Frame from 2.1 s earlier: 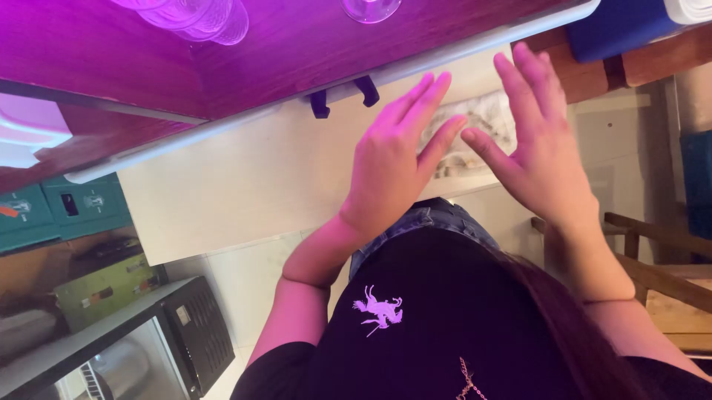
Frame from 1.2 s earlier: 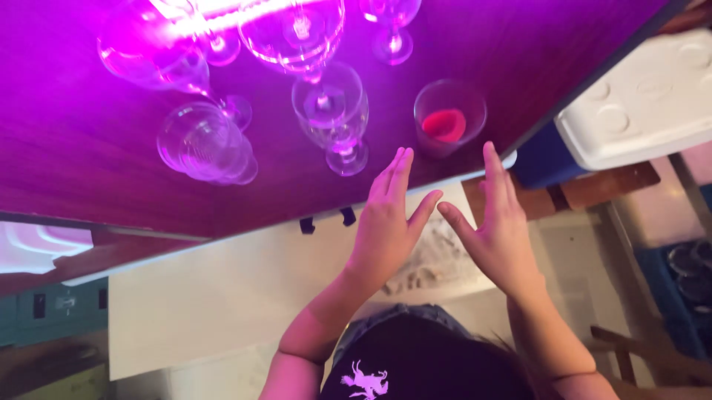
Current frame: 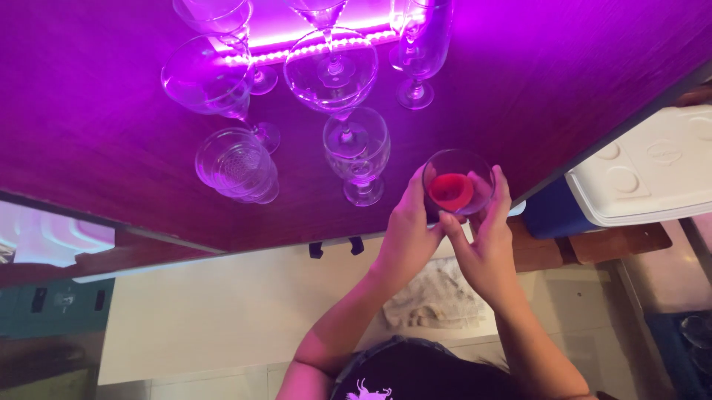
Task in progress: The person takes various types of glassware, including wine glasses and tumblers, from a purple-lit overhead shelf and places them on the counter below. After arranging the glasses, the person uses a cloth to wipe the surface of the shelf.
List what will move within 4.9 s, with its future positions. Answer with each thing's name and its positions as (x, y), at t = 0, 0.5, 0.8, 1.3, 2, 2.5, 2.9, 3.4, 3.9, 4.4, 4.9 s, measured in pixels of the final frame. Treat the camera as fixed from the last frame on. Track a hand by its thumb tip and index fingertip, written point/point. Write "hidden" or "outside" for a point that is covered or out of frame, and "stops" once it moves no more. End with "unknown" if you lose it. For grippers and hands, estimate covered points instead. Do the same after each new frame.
tall glass with red bottom: (455, 187) (385, 289) (331, 329) (309, 309) (315, 302) (289, 307) stops
clear short-stemmed goblet: (358, 154) (358, 154) (358, 154) (358, 154) (358, 154) (358, 154) (358, 154) (358, 154) (358, 154) (378, 145) (388, 159)
left hand: (459, 214)/(429, 159) (399, 323)/(363, 265) (344, 357)/(311, 308) (317, 328)/(295, 294) (322, 317)/(303, 288) (289, 339)/(271, 312) (362, 326)/(356, 295) (408, 285)/(398, 261) (392, 233)/(353, 190) (405, 193)/(353, 143) (410, 196)/(368, 154)
right hand: (447, 215)/(501, 167) (384, 324)/(414, 254) (328, 363)/(351, 300) (304, 337)/(325, 292) (310, 324)/(331, 282) (338, 327)/(366, 272) (378, 311)/(413, 250) (412, 277)/(441, 215) (397, 235)/(419, 172) (377, 199)/(400, 142) (386, 202)/(398, 156)

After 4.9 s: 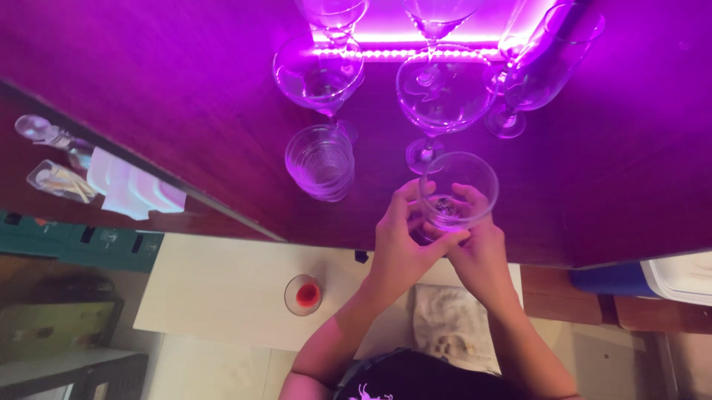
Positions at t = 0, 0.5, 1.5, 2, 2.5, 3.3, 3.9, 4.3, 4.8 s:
clear short-stemmed goblet: (454, 197) (413, 295) (201, 354) (238, 323) (259, 298) (262, 297) (233, 307) stops
left hand: (462, 234)/(426, 180) (427, 336)/(393, 261) (232, 373)/(192, 325) (253, 342)/(226, 299) (267, 318)/(246, 280) (268, 323)/(239, 278) (237, 370)/(198, 324) (366, 339)/(343, 285) (420, 265)/(399, 215)
right hand: (432, 231)/(455, 186) (412, 324)/(423, 275) (232, 369)/(235, 323) (253, 341)/(261, 301) (273, 317)/(281, 285) (271, 325)/(288, 286) (288, 377)/(291, 341) (394, 340)/(391, 304) (421, 277)/(429, 226)

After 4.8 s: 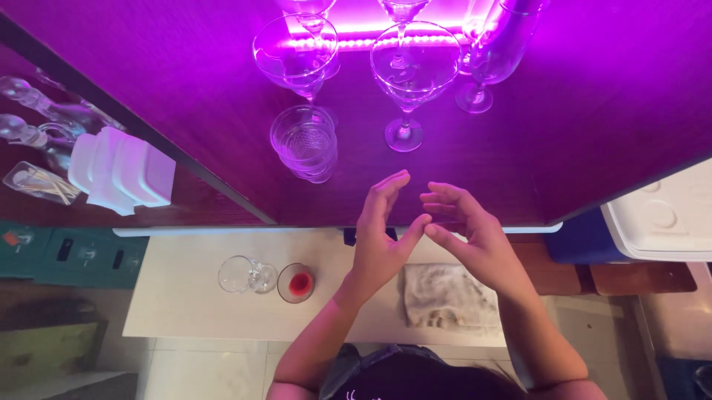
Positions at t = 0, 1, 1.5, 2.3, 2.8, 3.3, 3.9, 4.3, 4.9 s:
wide-bowled margarita glass: (413, 76) (399, 86) (405, 88) (369, 241) (295, 316) (310, 321) (350, 299) (357, 289) (353, 293)
left hand: (426, 218)/(406, 176) (406, 147)/(374, 103) (402, 138)/(382, 101) (378, 271)/(355, 222) (317, 335)/(294, 290) (323, 341)/(306, 302) (350, 319)/(339, 291) (354, 311)/(344, 283) (338, 331)/(314, 289)
right hand: (428, 229)/(431, 185) (405, 160)/(427, 108) (405, 146)/(427, 96) (379, 309)/(403, 228) (313, 376)/(335, 293) (316, 371)/(341, 306) (340, 335)/(365, 291) (347, 323)/(369, 281) (366, 333)/(383, 292)

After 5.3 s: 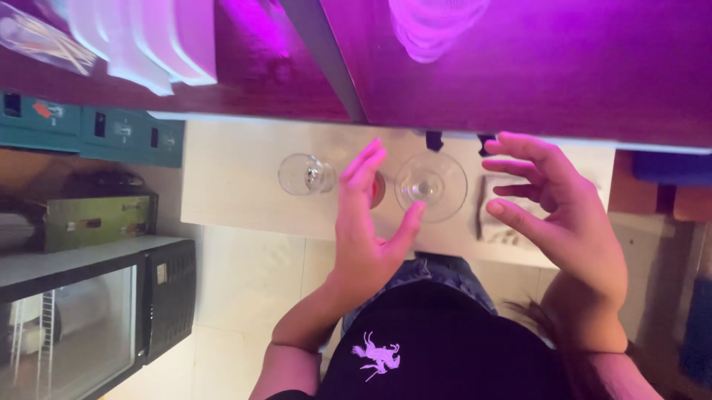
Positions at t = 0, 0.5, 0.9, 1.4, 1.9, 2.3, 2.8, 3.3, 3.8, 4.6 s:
stack of clear tumblers: (434, 24) (434, 24) outside outside (419, 138) (339, 246) (287, 269) (279, 263) (236, 256) (261, 227)
left hand: (418, 205)/(378, 149) (461, 97)/(390, 32) (461, 74)/(385, 8) (449, 86)/(387, 26) (432, 182)/(374, 122) (378, 255)/(326, 213) (343, 272)/(292, 234) (331, 265)/(286, 225) (292, 268)/(254, 222) (291, 237)/(264, 207)
right hand: (490, 206)/(500, 139) (449, 91)/outside (438, 80)/(468, 10) (437, 88)/(472, 11) (415, 187)/(444, 112) (367, 270)/(375, 203) (328, 286)/(334, 223) (321, 279)/(328, 219) (280, 276)/(297, 225) (284, 245)/(305, 214)

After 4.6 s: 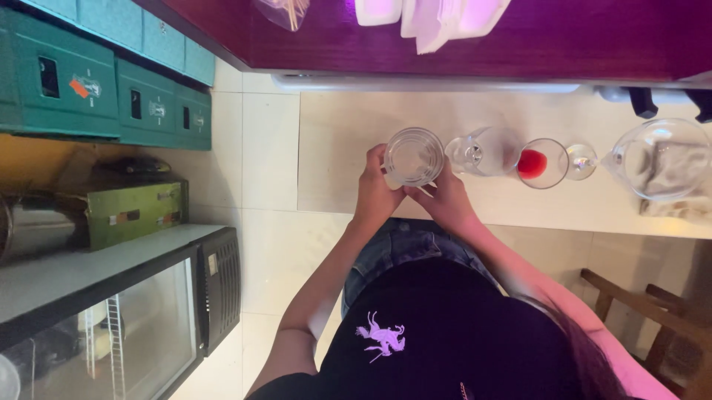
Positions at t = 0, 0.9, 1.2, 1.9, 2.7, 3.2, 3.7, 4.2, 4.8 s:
stack of clear tumblers: (413, 158) (416, 131) stops
left hand: (412, 181)/(385, 147) (408, 190)/(383, 137) (432, 196)/(415, 137) (658, 240)/(677, 174) outside outside outside outside outside
right hand: (408, 188)/(427, 154) (422, 191)/(453, 161) (456, 230)/(450, 193) (686, 244)/(708, 193) outside outside outside outside outside

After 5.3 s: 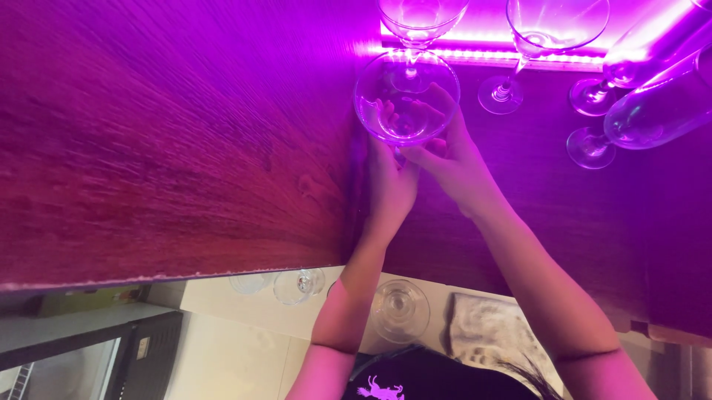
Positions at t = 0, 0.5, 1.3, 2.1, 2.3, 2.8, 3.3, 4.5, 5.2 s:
wide-bowled margarita glass: (407, 103) (430, 156) (453, 341) outside outside (187, 392) (199, 356) (237, 286) (251, 276)
left hand: (419, 148)/(377, 102) (437, 202)/(398, 148) (450, 399)/(405, 334) outside outside outside/(144, 392) (190, 392)/(161, 356) (223, 299)/(215, 276) (238, 302)/(229, 266)
right hand: (406, 150)/(434, 82) (428, 214)/(463, 135) outside/(483, 339) outside outside outside outside/(193, 352) (204, 319)/(239, 289) (208, 324)/(250, 299)

